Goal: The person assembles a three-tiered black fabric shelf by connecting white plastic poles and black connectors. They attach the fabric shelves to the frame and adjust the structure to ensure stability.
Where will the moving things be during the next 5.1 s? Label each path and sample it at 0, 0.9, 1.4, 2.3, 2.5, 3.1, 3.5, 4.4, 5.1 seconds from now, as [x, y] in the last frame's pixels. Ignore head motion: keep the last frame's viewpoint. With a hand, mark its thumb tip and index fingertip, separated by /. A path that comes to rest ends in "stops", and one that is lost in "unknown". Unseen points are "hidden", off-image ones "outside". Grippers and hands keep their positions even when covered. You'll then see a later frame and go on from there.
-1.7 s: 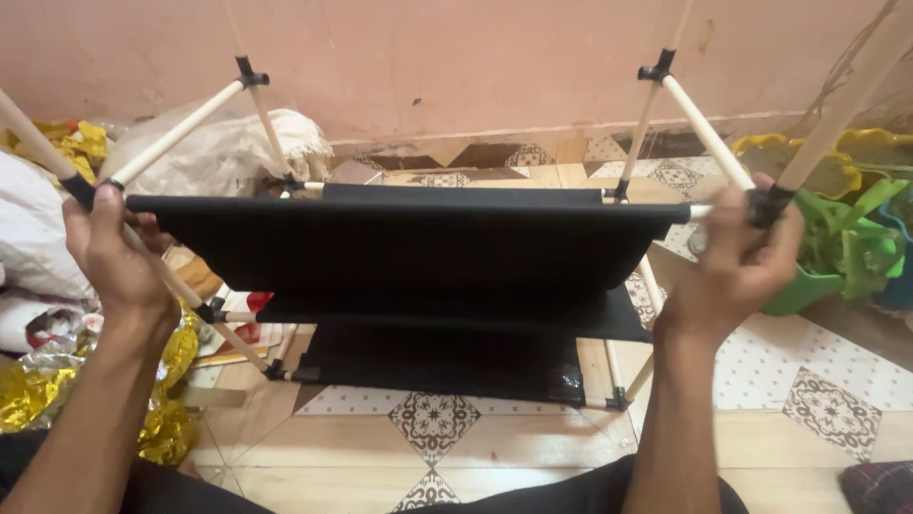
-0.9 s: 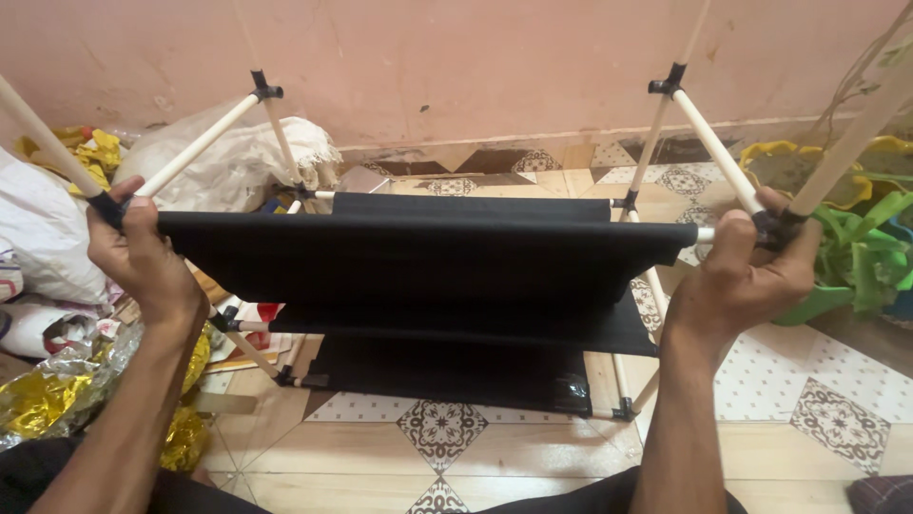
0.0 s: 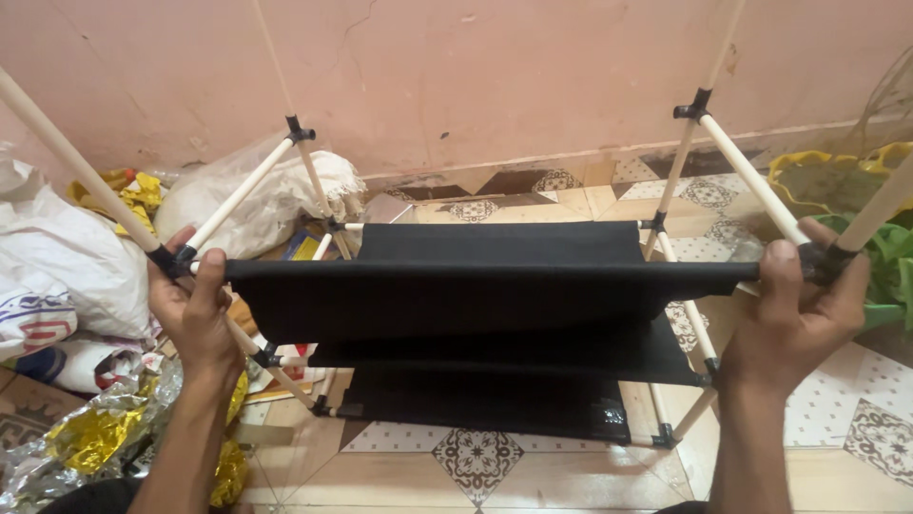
black fabric shelf rack with white poles: [485, 311] [489, 311] [487, 312] [486, 310] [484, 311] [482, 314] [483, 311] [558, 290] [491, 273]
left hand: [214, 252]/[193, 232] [210, 246]/[198, 225] [196, 247]/[197, 225] [194, 248]/[195, 226] [194, 248]/[195, 227] [192, 252]/[198, 230] [191, 248]/[198, 232] [332, 284]/[327, 272] [312, 318]/[331, 275]
right hand: [785, 247]/[803, 231] [788, 253]/[801, 234] [777, 247]/[806, 229] [786, 255]/[800, 240] [793, 258]/[800, 242] [791, 254]/[799, 231] [794, 257]/[801, 232] [860, 276]/[862, 276] [374, 398]/[386, 333]

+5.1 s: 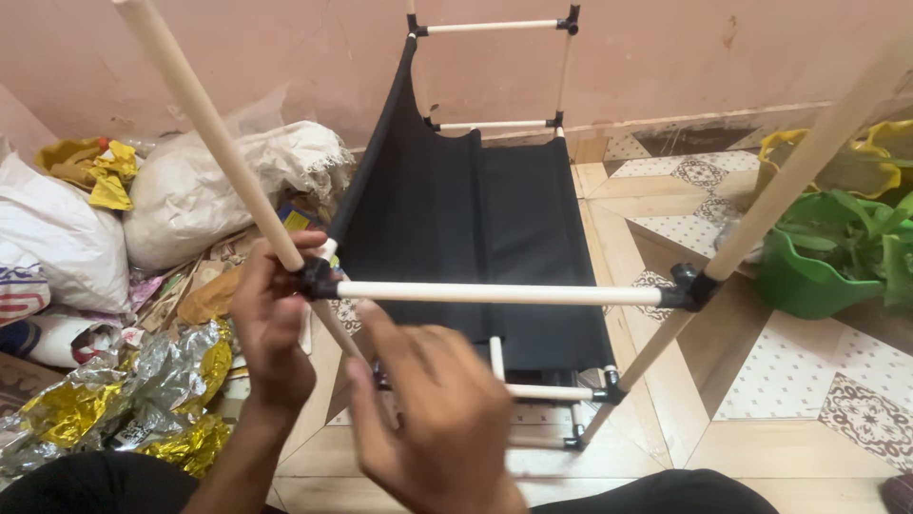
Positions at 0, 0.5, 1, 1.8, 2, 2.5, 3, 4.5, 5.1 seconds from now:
black fabric shelf rack with white poles: [478, 243] [478, 246] [507, 205] [490, 207] [480, 198] [469, 198] [467, 203] [463, 227] [463, 229]
left hand: [294, 286]/[314, 244] [307, 265]/[314, 245] [272, 140]/[300, 146] [384, 301]/[375, 280] [332, 268]/[327, 252] [431, 282]/[417, 251] [416, 305]/[432, 291] [348, 294]/[317, 255] [347, 281]/[348, 262]
right hand: [359, 366]/[370, 300] [691, 274]/[674, 260] [424, 330]/[432, 257] [546, 288]/[532, 293] [546, 296]/[526, 304] [590, 336]/[569, 344] [586, 334]/[567, 341] [574, 220]/[607, 182] [591, 200]/[606, 194]

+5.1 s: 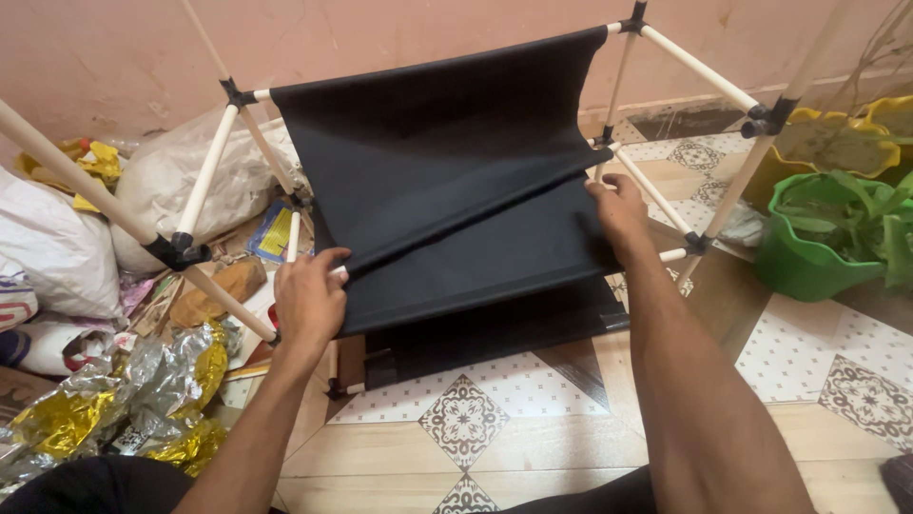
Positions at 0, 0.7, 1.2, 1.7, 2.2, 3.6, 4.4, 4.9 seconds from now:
black fabric shelf rack with white poles: [459, 217] [470, 205] [474, 205] [473, 209] [467, 207] [458, 207] [457, 209] [467, 201]
left hand: [341, 273]/[342, 254] [298, 237]/[320, 236] [240, 231]/[258, 220] [197, 244]/[193, 223] [176, 217]/[179, 207] [183, 210]/[169, 201] [160, 243]/[165, 212] [179, 247]/[148, 224]
right hand: [591, 184]/[606, 178] [705, 118]/[691, 115] [748, 108]/[719, 89] [750, 128]/[727, 106] [799, 118]/[734, 138] [765, 146]/[726, 162] [781, 136]/[729, 161] [815, 126]/[759, 151]

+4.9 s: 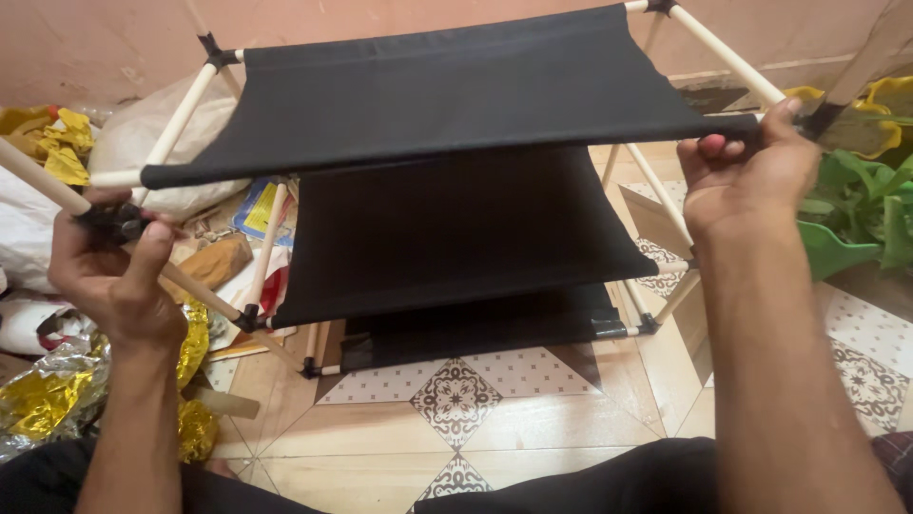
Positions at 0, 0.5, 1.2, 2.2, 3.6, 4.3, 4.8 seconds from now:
left hand: [161, 221]/[127, 197] [181, 213]/[134, 189] [192, 227]/[159, 208] [190, 240]/[168, 218] [185, 204]/[174, 191] [165, 194]/[162, 191] [157, 193]/[147, 183]
right hand: [807, 99]/[751, 126] [817, 92]/[764, 119] [822, 79]/[779, 100] [809, 85]/[772, 99] [790, 103]/[755, 113] [785, 100]/[739, 121] [811, 96]/[758, 109]

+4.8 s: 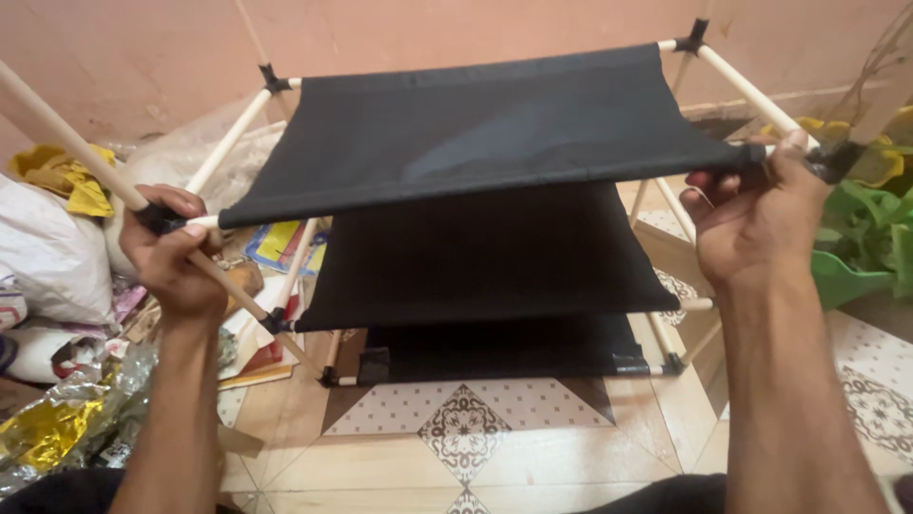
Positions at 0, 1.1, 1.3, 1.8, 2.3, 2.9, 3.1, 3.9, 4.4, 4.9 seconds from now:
black fabric shelf rack with white poles: [482, 203] [483, 210] [475, 213] [480, 211] [478, 215] [482, 222] [483, 223] [485, 226] [478, 225] [477, 225]
left hand: [191, 226]/[182, 218] [262, 215]/[194, 192] [261, 213]/[195, 197] [246, 208]/[201, 199] [237, 206]/[201, 202] [238, 205]/[204, 203] [236, 206]/[203, 202] [231, 208]/[198, 206] stops
right hand: [807, 140]/[757, 151] [802, 144]/[758, 148] [792, 146]/[762, 145] [811, 149]/[777, 155] [855, 160]/[795, 152] [863, 219]/[819, 184] [883, 215]/[808, 188] [866, 199]/[808, 193] [849, 170]/[780, 223] [847, 170]/[797, 203]

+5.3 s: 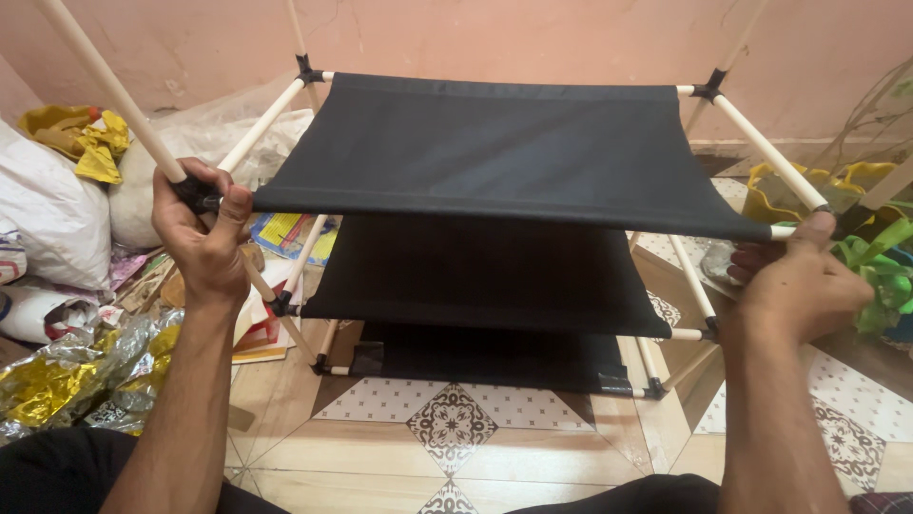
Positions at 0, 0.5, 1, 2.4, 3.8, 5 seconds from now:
left hand: [244, 185]/[208, 183] [242, 182]/[209, 183] [241, 187]/[204, 180] [246, 187]/[210, 180] [219, 175]/[191, 170] [221, 180]/[220, 195]
right hand: [824, 211]/[769, 244] [831, 205]/[771, 233] [821, 209]/[800, 219] [794, 215]/[774, 218] [788, 211]/[804, 185] [801, 199]/[798, 185]

